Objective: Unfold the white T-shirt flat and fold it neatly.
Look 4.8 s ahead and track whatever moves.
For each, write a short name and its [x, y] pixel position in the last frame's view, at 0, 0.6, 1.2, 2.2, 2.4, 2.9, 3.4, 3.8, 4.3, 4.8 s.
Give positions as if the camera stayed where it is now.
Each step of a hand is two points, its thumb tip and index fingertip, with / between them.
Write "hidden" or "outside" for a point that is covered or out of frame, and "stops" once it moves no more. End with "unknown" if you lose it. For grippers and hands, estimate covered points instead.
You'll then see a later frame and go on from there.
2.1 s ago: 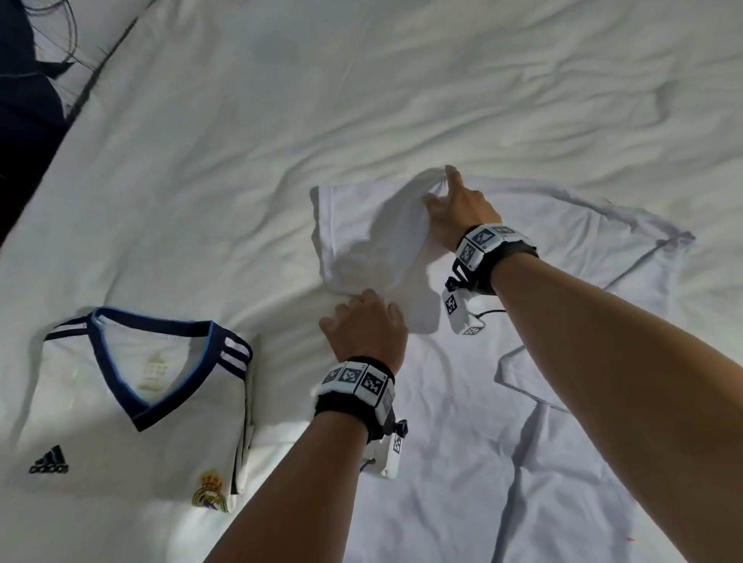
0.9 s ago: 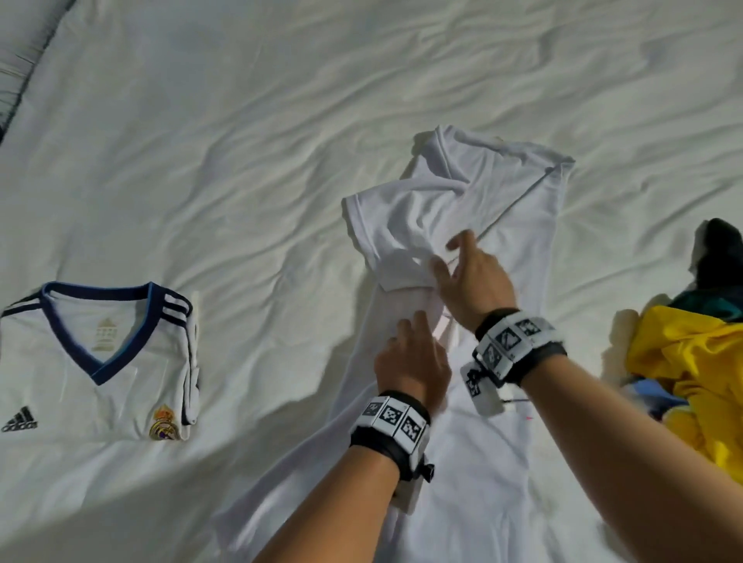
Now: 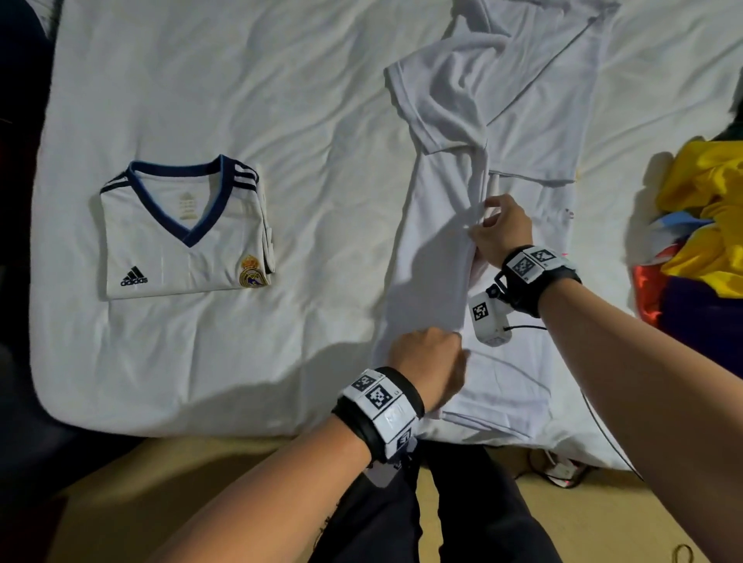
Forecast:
white T-shirt with colourful print: [482, 215] [487, 208] [466, 215] [497, 180] [493, 192] [486, 191] [486, 196] [489, 189] [486, 195] [491, 197]
left hand: [458, 347]/[449, 347] [436, 331]/[439, 289] [413, 133]/[417, 120] [464, 89]/[457, 107] [454, 122]/[442, 140] [433, 124]/[429, 126] [476, 122]/[498, 86] [473, 68]/[487, 30] [478, 144]/[487, 107] [442, 209]/[445, 191]
right hand: [474, 224]/[485, 204] [455, 230]/[467, 187] [449, 163]/[454, 145] [543, 151]/[527, 145] [528, 174]/[520, 174] [488, 149]/[527, 124] [486, 155]/[523, 131] [486, 159]/[523, 135] [484, 158]/[520, 136] [494, 212]/[501, 188]

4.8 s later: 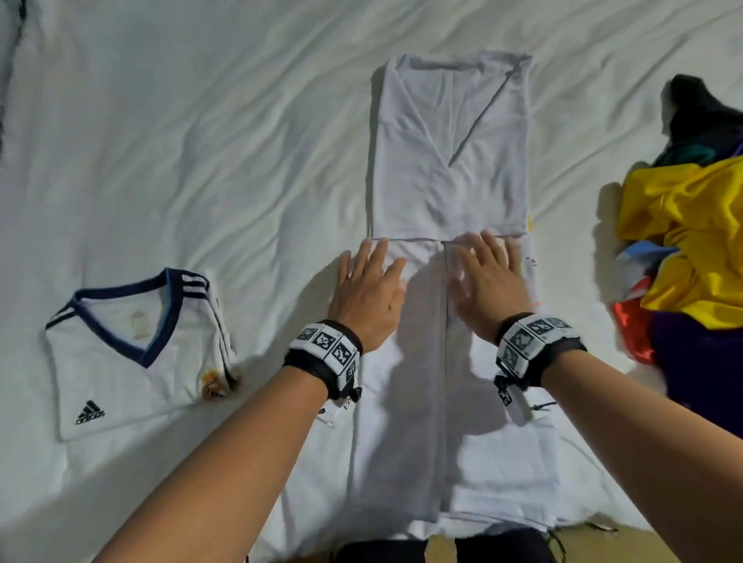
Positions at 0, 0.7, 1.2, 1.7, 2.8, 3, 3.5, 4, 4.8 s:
white T-shirt with colourful print: [448, 261] [447, 275] [452, 254] [458, 199] [450, 185] [452, 177] [453, 178] [453, 188] [459, 263]
left hand: [399, 284]/[401, 262] [399, 542]/[403, 484] [388, 451]/[394, 440] [389, 202]/[403, 197] [410, 216]/[393, 184] [413, 223]/[389, 188] [385, 280]/[369, 247] [390, 319]/[385, 279] [387, 345]/[382, 353]
right hand: [454, 275]/[456, 249] [472, 549]/[468, 480] [515, 453]/[517, 442] [522, 199]/[507, 192] [467, 215]/[484, 181] [468, 219]/[491, 189] [482, 278]/[497, 242] [496, 318]/[510, 280] [517, 347]/[524, 342]

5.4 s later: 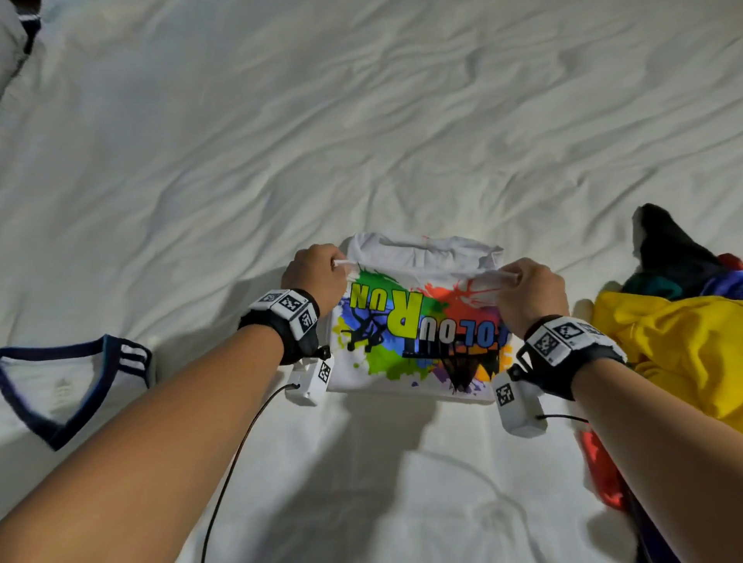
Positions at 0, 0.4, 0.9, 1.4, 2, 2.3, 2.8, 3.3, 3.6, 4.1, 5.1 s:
white T-shirt with colourful print: [420, 319] [419, 300] [423, 300] [422, 297] [423, 299] [423, 300] [424, 299] [422, 300] [423, 300] [423, 301] [585, 283]
left hand: [339, 269]/[345, 267] [349, 225]/[351, 227] [407, 298]/[395, 259] [389, 289]/[374, 253] [388, 289]/[373, 254] [388, 288]/[373, 252] [388, 288]/[372, 252] [389, 289]/[373, 253] [389, 289]/[375, 255] [527, 316]/[486, 316] [485, 268]/[482, 261]
right hand: [516, 280]/[501, 274] [518, 242]/[509, 232] [432, 302]/[439, 265] [407, 320]/[422, 282] [496, 346]/[503, 353] [506, 354]/[508, 370] [520, 382]/[518, 365] [429, 319]/[441, 286] [465, 312]/[481, 282] [484, 358]/[503, 365] [489, 328]/[497, 311]

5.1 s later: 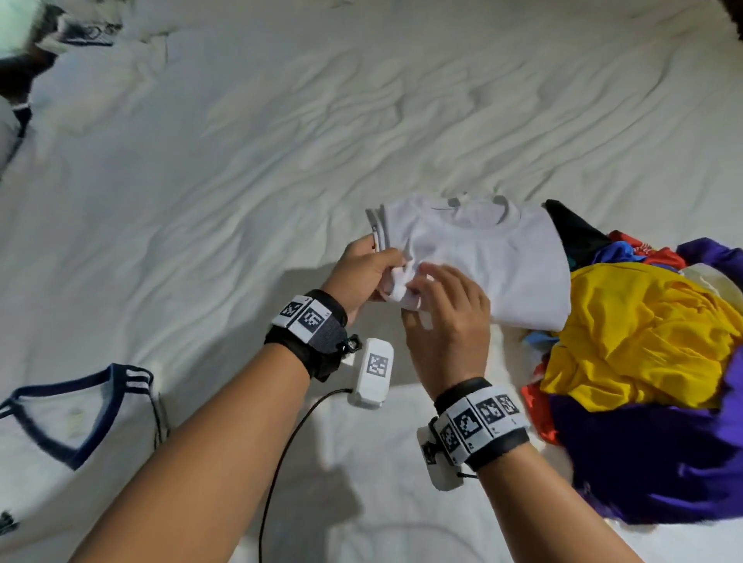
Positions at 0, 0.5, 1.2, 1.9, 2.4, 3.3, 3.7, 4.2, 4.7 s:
white T-shirt with colourful print: [474, 260] [357, 363] [360, 362] [359, 358] [362, 363] [279, 386] [75, 422] [81, 449] [97, 448]
left hand: [406, 260]/[406, 256] [282, 388]/[284, 380] [354, 388]/[328, 348] [359, 382]/[328, 349] [321, 353]/[276, 339] [193, 387]/[196, 366] outside outside [35, 459]/[7, 417]
right hand: [412, 303]/[415, 288] [295, 441]/[294, 429] [359, 398]/[375, 352] [368, 382]/[384, 340] [396, 345]/[417, 307] [338, 377]/[337, 335] [130, 393]/[127, 345] [126, 457]/[157, 400] [59, 458]/[83, 399]

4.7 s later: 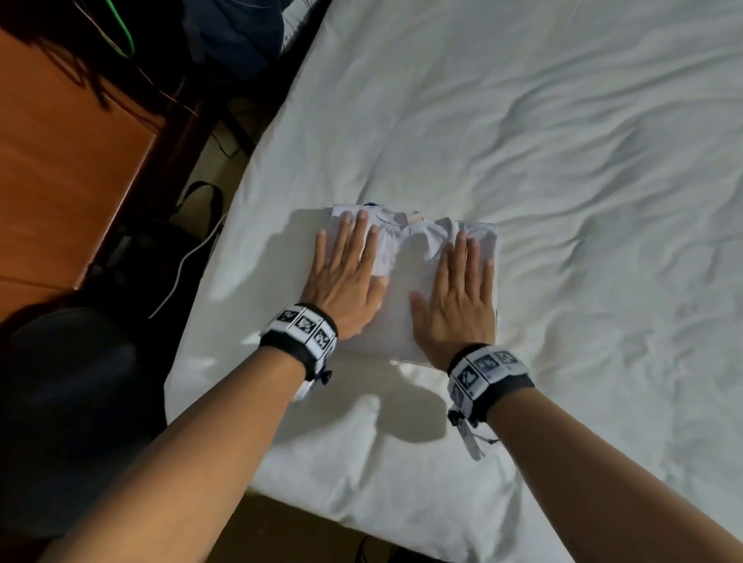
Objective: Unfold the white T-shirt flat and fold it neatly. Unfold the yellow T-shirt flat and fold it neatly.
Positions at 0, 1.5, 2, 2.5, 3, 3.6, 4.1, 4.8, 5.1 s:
left hand: [381, 278]/[371, 226] outside outside outside outside unknown
right hand: [415, 291]/[453, 245] outside outside outside unknown

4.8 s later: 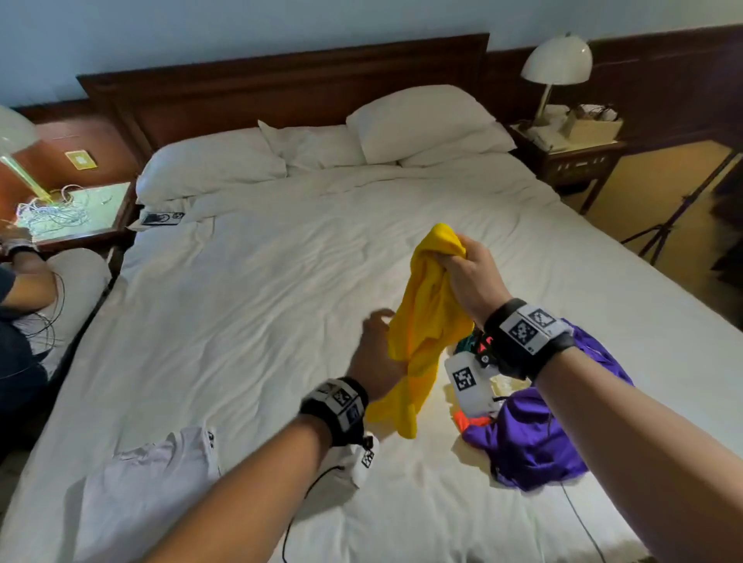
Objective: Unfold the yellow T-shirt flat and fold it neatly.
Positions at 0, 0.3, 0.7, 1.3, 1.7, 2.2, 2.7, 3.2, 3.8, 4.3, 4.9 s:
yellow T-shirt: [424, 325] [437, 355] [404, 372] [412, 380] [423, 386] [428, 384] [413, 394] [419, 379] [399, 400] [376, 394] [387, 349]
left hand: [421, 359]/[399, 323] [378, 347]/[385, 343] [385, 350]/[378, 347] [405, 334]/[418, 329] [411, 330]/[416, 327] [421, 315]/[418, 324] [409, 349]/[399, 338] [424, 304]/[418, 307] [392, 331]/[388, 340] [299, 359]/[299, 367] [262, 289]/[267, 292]
right hand: [437, 257]/[427, 253] [495, 298]/[491, 291] [458, 319]/[451, 323] [410, 321]/[410, 321] [430, 324]/[424, 333] [452, 316]/[449, 315] [452, 299]/[454, 305] [427, 314]/[428, 320] [402, 341]/[392, 341] [420, 339]/[415, 339] [476, 268]/[477, 274]

